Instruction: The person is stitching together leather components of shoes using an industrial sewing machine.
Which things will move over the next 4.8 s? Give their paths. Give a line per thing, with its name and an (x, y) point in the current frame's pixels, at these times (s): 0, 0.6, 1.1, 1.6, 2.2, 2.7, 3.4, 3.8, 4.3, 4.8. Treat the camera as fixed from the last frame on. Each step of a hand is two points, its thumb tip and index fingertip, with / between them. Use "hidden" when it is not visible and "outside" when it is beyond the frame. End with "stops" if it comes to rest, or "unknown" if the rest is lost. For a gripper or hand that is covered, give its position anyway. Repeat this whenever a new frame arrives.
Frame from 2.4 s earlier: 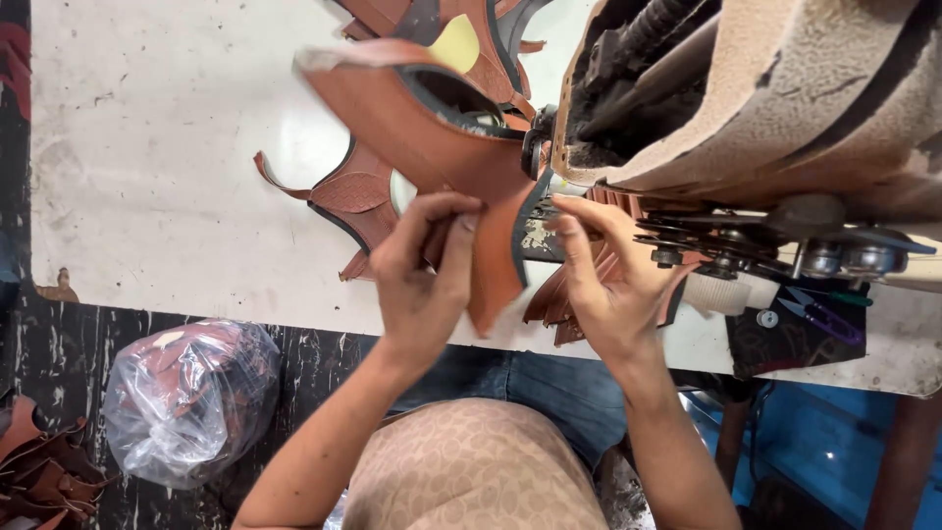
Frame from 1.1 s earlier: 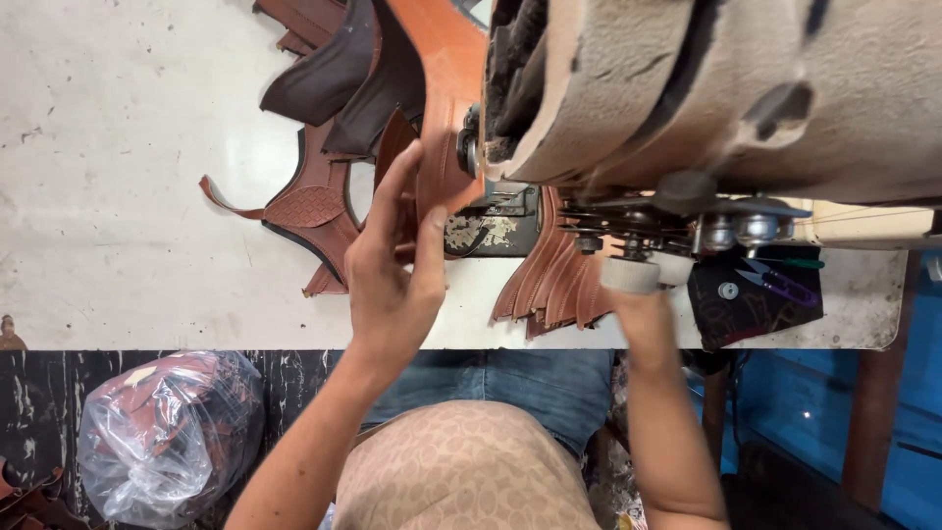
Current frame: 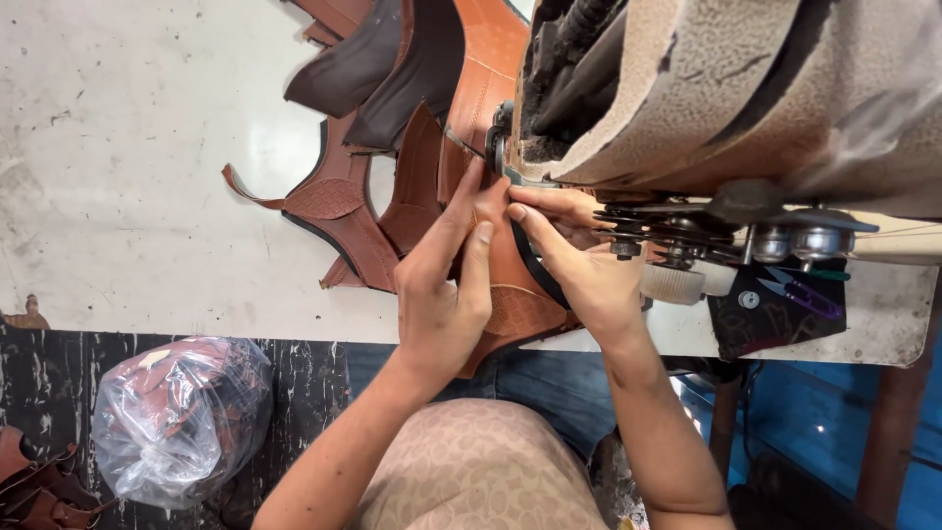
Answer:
brown leather shoe upper: (508, 280) (487, 205) (476, 210) (478, 206) (481, 209) (486, 201) (490, 143) (492, 110) (444, 156) (458, 169)
left hand: (483, 222)/(471, 156) (482, 266)/(464, 272) (463, 268)/(463, 236) (450, 265)/(447, 242) (468, 250)/(455, 229) (464, 235)/(456, 197) (475, 123)/(490, 83) (479, 87)/(493, 47) (443, 180)/(437, 161) (479, 234)/(438, 186)
right hand: (525, 213)/(522, 186) (526, 206)/(519, 184) (520, 201)/(514, 176) (523, 203)/(515, 180) (521, 200)/(515, 176) (525, 201)/(520, 180) (527, 197)/(517, 179) (529, 218)/(518, 186) (563, 203)/(555, 186) (524, 206)/(517, 184)

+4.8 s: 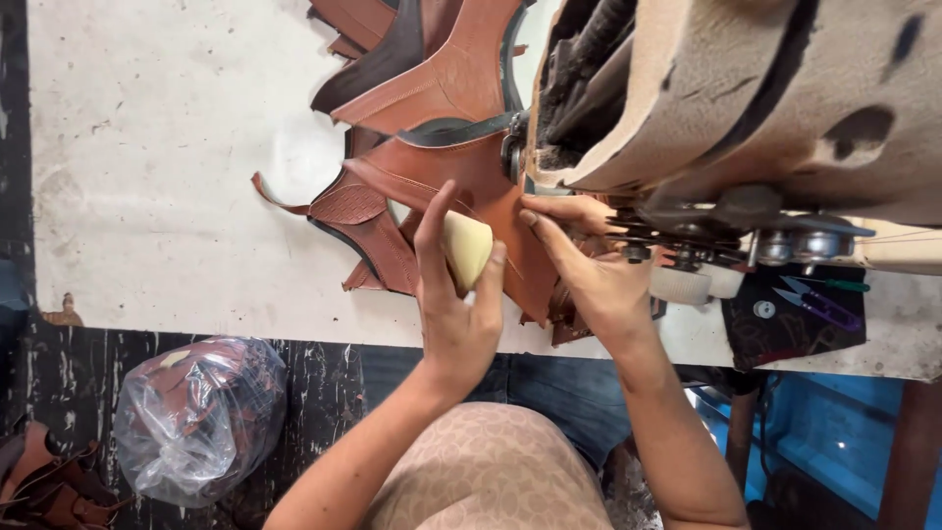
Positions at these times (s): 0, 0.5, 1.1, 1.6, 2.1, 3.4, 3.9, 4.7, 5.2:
brown leather shoe upper: (478, 184) (504, 143) (495, 84) (483, 49) (483, 49) (483, 49) hidden hidden hidden
brown leather shoe upper: hidden hidden hidden (606, 301) (518, 292) (506, 213) (532, 167) (468, 138) (452, 201)
left hand: (497, 247)/(459, 200) (512, 271)/(466, 201) (476, 191)/(469, 117) (519, 270)/(507, 250) (510, 268)/(488, 213) (471, 257)/(473, 240) (471, 169)/(488, 142) (447, 176)/(448, 167) (472, 250)/(474, 239)
right hand: (541, 221)/(534, 200) (552, 220)/(547, 198) (631, 222)/(633, 205) (604, 259)/(677, 229) (559, 246)/(558, 210) (538, 218)/(535, 196) (542, 216)/(536, 198) (582, 233)/(567, 196) (546, 225)/(545, 203)

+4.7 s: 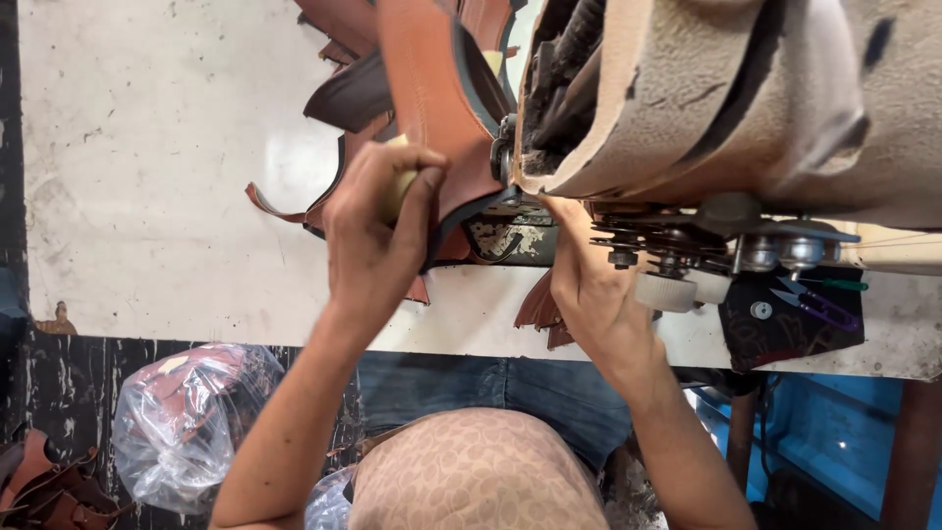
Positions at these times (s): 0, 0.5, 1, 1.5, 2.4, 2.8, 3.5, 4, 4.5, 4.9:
brown leather shoe upper: (446, 132) (433, 198) (436, 148) (488, 118) (507, 79) stops
brown leather shoe upper: hidden hidden hidden hidden (543, 289) (513, 287) (496, 231) (492, 208) (498, 156) (493, 122)
left hand: (437, 174)/(437, 164) (463, 247)/(466, 237) (501, 275)/(442, 214) (475, 240)/(444, 171) (516, 282)/(512, 235) (494, 253)/(479, 193) (487, 287)/(474, 290) (454, 221)/(462, 197) (483, 148)/(489, 129) (461, 145)/(474, 128)
right hand: (575, 229)/(558, 192) (538, 222)/(537, 199) (527, 224)/(521, 200) (546, 221)/(538, 204) (547, 299)/(602, 253) (537, 229)/(535, 203) (534, 226)/(530, 205) (535, 225)/(528, 204) (530, 239)/(535, 212) (562, 238)/(547, 202)

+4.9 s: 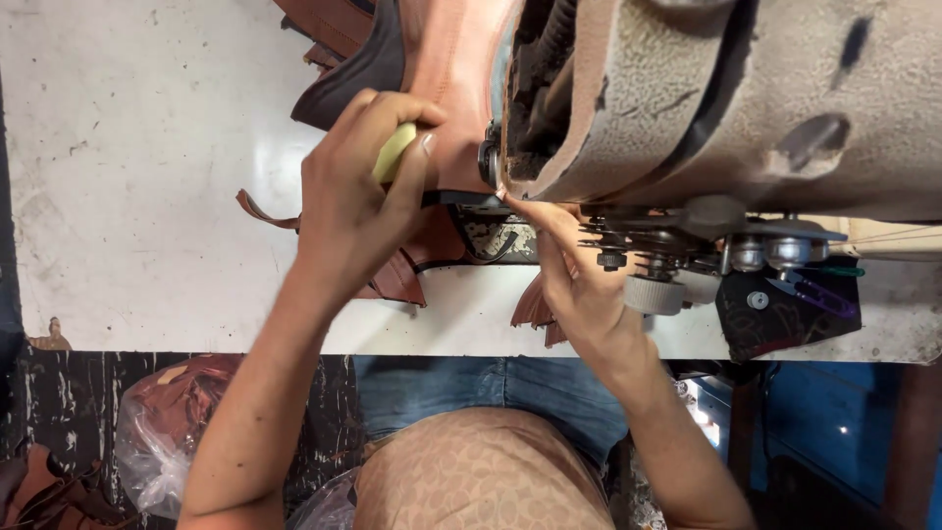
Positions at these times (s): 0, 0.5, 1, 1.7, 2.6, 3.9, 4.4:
brown leather shoe upper: (453, 118) (428, 197) (438, 183) (463, 106) (426, 71) hidden hidden
brown leather shoe upper: hidden hidden hidden hidden (472, 295) (470, 207) (462, 162)
left hand: (423, 143)/(435, 124) (437, 248)/(437, 235) (482, 270)/(443, 219) (453, 232)/(427, 164) (474, 285)/(438, 223) (435, 234)/(437, 207) (425, 173)/(449, 133)
right hand: (533, 232)/(515, 197) (523, 221)/(523, 201) (514, 223)/(505, 201) (526, 218)/(518, 196) (510, 284)/(525, 230) (517, 217)/(508, 195) (504, 228)/(502, 205)

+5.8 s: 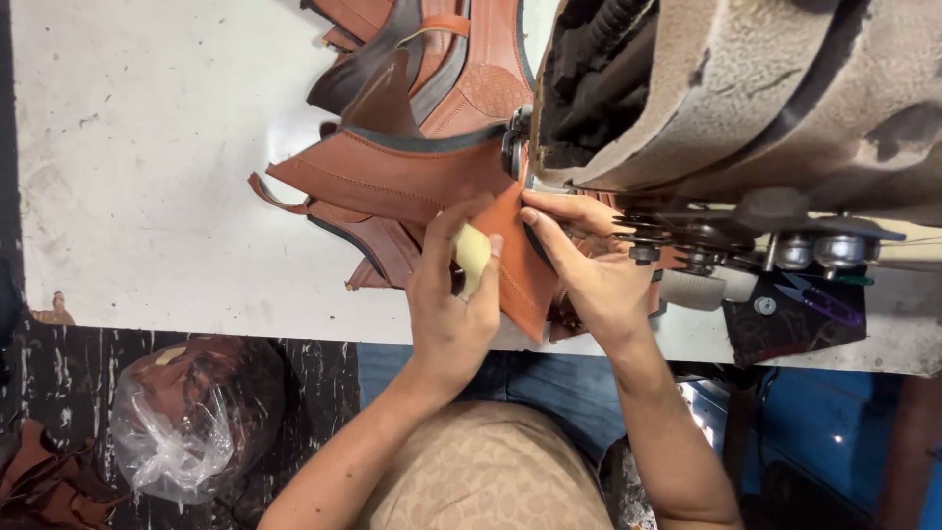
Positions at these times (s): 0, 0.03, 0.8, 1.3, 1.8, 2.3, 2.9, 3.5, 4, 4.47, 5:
brown leather shoe upper: (464, 184) (465, 183) (500, 103) (505, 52) (468, 49) stops
brown leather shoe upper: hidden hidden hidden hidden (500, 264) (503, 252) (485, 204) (508, 218) (463, 282) (458, 292) (417, 297)
purple thread snips: (821, 303) (821, 303) (821, 303) (821, 303) (821, 303) (821, 303) (821, 303) (821, 303) (821, 303) (826, 312) (632, 271)
left hand: (498, 242)/(487, 211) (500, 246)/(483, 205) (478, 223)/(457, 157) (474, 197)/(463, 139) (477, 248)/(467, 191) (501, 231)/(494, 212) (453, 235)/(464, 201) (480, 220)/(483, 158) (435, 276)/(439, 244) (432, 294)/(415, 257) (347, 274)/(341, 255)
right hand: (539, 218)/(535, 195) (539, 219)/(534, 195) (582, 205)/(570, 185) (640, 231)/(660, 214) (534, 222)/(536, 185) (530, 211)/(525, 185) (530, 207)/(523, 184) (841, 251)/(843, 235) (920, 306)/(928, 297) (805, 315)/(814, 302) (673, 233)/(652, 221)

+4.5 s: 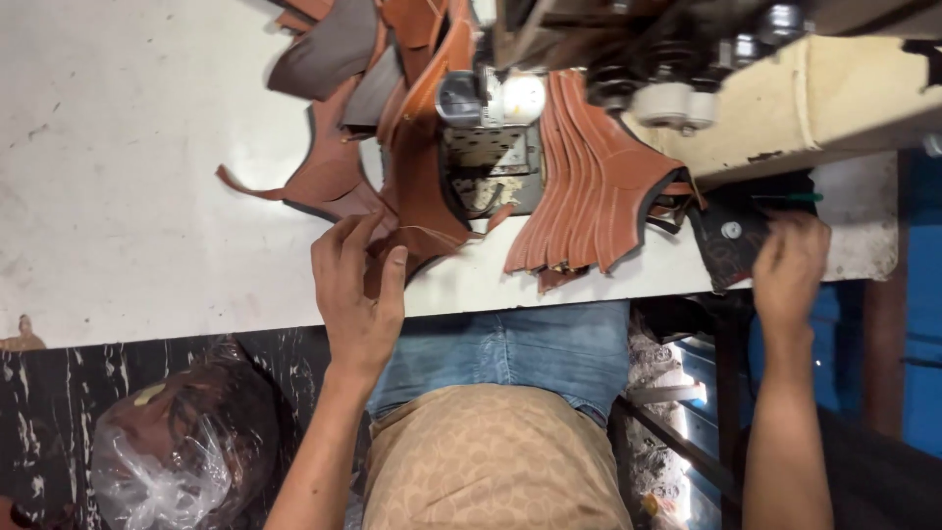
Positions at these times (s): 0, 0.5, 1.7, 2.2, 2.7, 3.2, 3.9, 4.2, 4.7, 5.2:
brown leather shoe upper: (424, 228) (402, 238) stops
purple thread snips: (780, 221) (591, 189) (491, 226) (519, 202) (555, 169) (513, 179) (481, 142) (499, 187) (542, 248) (559, 300)
small metal bobbin: hidden hidden hidden hidden hidden hidden hidden hidden (670, 233) (632, 268)
left hand: (403, 249)/(381, 215) (317, 251)/(308, 233) (324, 254)/(304, 234) (533, 213)/(550, 174) (565, 183)/(550, 139) (541, 173)/(522, 127) (502, 140)/(497, 103) (520, 173)/(512, 142) (526, 262)/(536, 220) (569, 294)/(571, 236)
right hand: (764, 233)/(770, 218) (625, 155)/(604, 148) (517, 154)/(511, 182) (587, 165)/(536, 165) (643, 154)/(604, 157) (549, 151)/(550, 166) (528, 156)/(501, 134) (557, 123)/(567, 92) (671, 241)/(656, 185) (624, 283)/(661, 188)

